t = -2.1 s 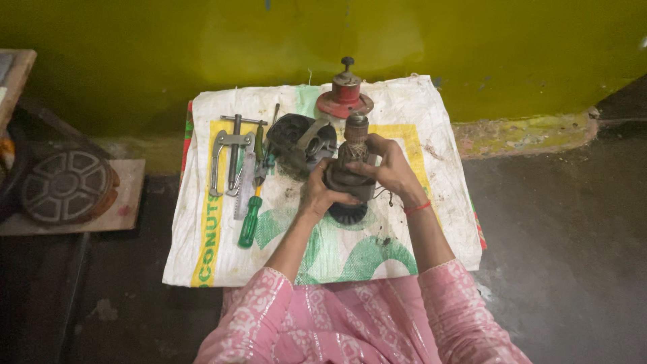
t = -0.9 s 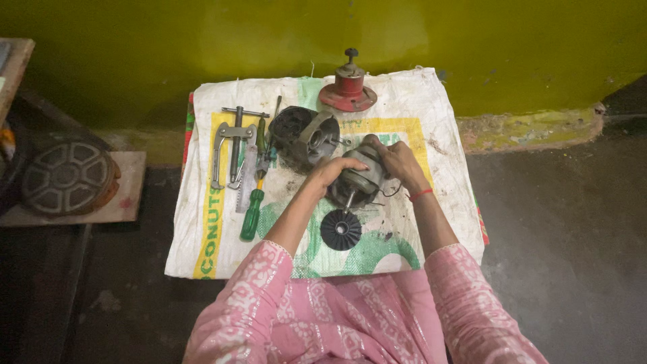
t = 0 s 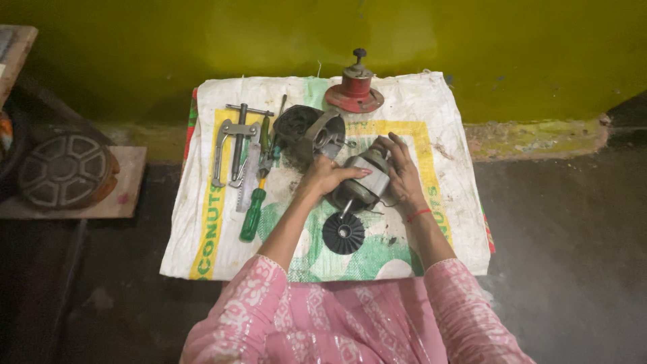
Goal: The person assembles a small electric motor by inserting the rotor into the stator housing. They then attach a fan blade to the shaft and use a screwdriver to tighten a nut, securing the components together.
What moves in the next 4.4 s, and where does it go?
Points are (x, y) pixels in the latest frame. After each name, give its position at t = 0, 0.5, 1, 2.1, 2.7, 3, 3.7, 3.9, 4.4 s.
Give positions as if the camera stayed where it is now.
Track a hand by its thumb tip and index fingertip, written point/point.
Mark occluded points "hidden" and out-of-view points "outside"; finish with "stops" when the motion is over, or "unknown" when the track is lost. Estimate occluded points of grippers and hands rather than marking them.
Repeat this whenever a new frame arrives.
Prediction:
motor rotor with steel shaft: (364, 179) (360, 179) (363, 171) (350, 196) (346, 196) (342, 196) (341, 197) (344, 195) (347, 181)
left hand: (364, 174)/(351, 166) (360, 170)/(337, 173) (380, 176)/(334, 154) (376, 189)/(352, 177) (343, 210)/(325, 194) (340, 211)/(330, 199) (376, 216)/(334, 153) (369, 216)/(350, 153) (356, 208)/(372, 149)
right hand: (386, 161)/(380, 138) (390, 168)/(396, 131) (387, 168)/(395, 128) (396, 170)/(390, 164) (388, 167)/(380, 167) (389, 163)/(377, 165) (382, 168)/(372, 160) (382, 166)/(375, 165) (384, 173)/(380, 153)

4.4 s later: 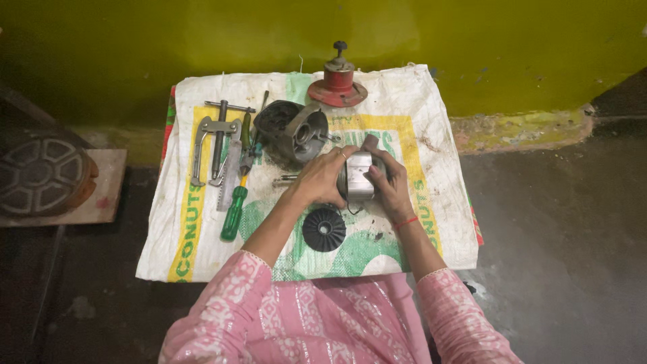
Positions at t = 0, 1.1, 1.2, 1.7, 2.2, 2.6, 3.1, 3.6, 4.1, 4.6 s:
motor rotor with steel shaft: (332, 179) (335, 178) (337, 178) (342, 178) (342, 180) (341, 180) (344, 179) (349, 176) stops
left hand: (342, 207)/(356, 146) (341, 209)/(327, 156) (341, 211)/(327, 157) (340, 213)/(329, 153) (336, 209)/(337, 147) (334, 209)/(335, 150) (337, 208)/(334, 152) (346, 207)/(331, 149) (338, 203)/(317, 153) (338, 243)/(320, 207)
right hand: (369, 170)/(364, 149) (365, 211)/(362, 149) (365, 210)/(362, 149) (364, 210)/(363, 157) (361, 212)/(361, 153) (360, 212)/(359, 155) (359, 210)/(362, 152) (362, 203)/(366, 148) stops

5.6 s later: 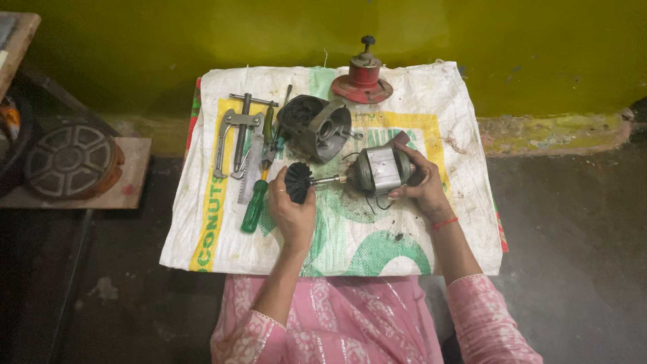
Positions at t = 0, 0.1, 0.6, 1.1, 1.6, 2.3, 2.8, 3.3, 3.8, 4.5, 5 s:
black plastic fan blade: (298, 182) (299, 182) (298, 183) (298, 184) (303, 185) (326, 183) (327, 181) (329, 180) (330, 180) (336, 179) (335, 177)
left hand: (312, 188)/(286, 167) (314, 189)/(288, 165) (311, 189)/(286, 161) (311, 190)/(286, 163) (312, 191)/(293, 164) (336, 195)/(323, 173) (331, 206)/(318, 157) (342, 204)/(318, 151) (345, 207)/(323, 153) (349, 205)/(334, 152) (347, 204)/(334, 153)
right hand: (391, 200)/(396, 147) (391, 200)/(395, 147) (387, 192)/(404, 136) (343, 190)/(340, 175) (341, 190)/(341, 177) (344, 187)/(345, 176) (364, 145)/(357, 138) (367, 139)/(362, 135) (366, 141)/(361, 137) (367, 145)/(362, 141) (413, 165)/(404, 154)

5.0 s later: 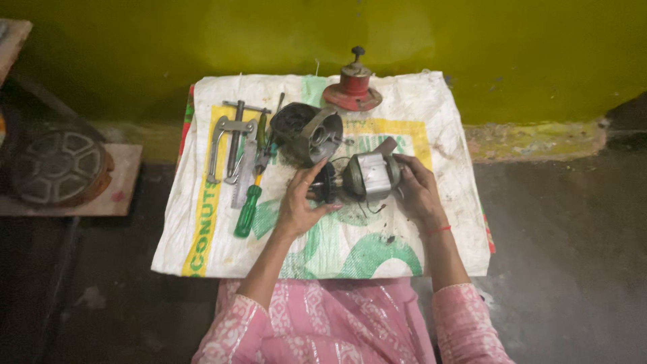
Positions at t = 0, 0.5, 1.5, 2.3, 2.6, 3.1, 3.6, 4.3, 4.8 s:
left hand: (339, 209)/(324, 159) (340, 210)/(321, 157) (336, 209)/(321, 157) (334, 208)/(320, 156) (334, 209)/(318, 157) (335, 210)/(318, 158) (336, 210)/(317, 157) (337, 209)/(314, 171) (337, 208)/(315, 171)
right hand: (402, 169)/(393, 158) (399, 175)/(396, 164) (405, 165)/(392, 166) (405, 169)/(396, 160) (401, 170)/(395, 164) (396, 171)/(394, 163) (398, 163)/(390, 167) (400, 161)/(394, 174) (398, 164)/(392, 160)

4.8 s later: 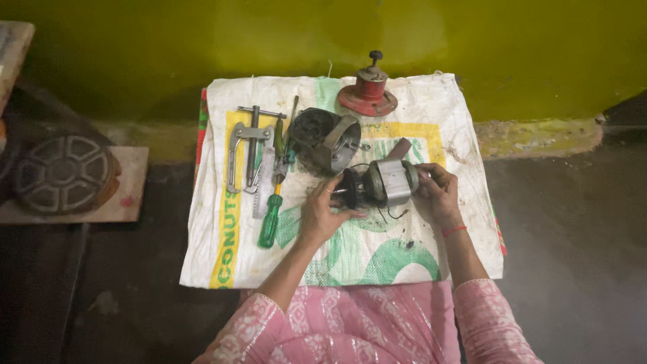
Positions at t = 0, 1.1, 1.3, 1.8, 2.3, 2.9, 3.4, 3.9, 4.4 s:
left hand: (361, 216)/(341, 177) (362, 214)/(343, 175) (364, 209)/(340, 169) (364, 213)/(339, 171) (362, 207)/(345, 168) (359, 197)/(343, 172) (360, 197)/(346, 171) (361, 196)/(343, 168) (349, 192)/(336, 173)
right hand: (423, 175)/(417, 170) (419, 181)/(410, 179) (418, 178)/(409, 177) (419, 182)/(412, 177) (419, 182)/(413, 178) (420, 180)/(416, 176) (420, 180)/(414, 176) (418, 178)/(413, 175) (443, 175)/(426, 169)

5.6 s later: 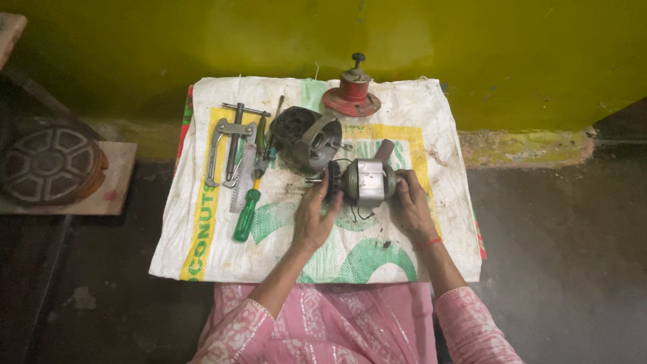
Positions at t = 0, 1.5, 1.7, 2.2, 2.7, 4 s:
pliers with dark green handles: (261, 147) (261, 147) (261, 147) (261, 147) (261, 147) (270, 207)
left hand: (340, 197)/(324, 172) (337, 179)/(328, 162) (335, 179)/(329, 162) (335, 185)/(325, 166) (276, 188)/(260, 167) (279, 195)/(270, 184)
right hand: (401, 178)/(394, 175) (402, 165)/(400, 178) (404, 166)/(399, 176) (408, 164)/(399, 178) (409, 165)/(400, 175) (393, 186)/(407, 167)

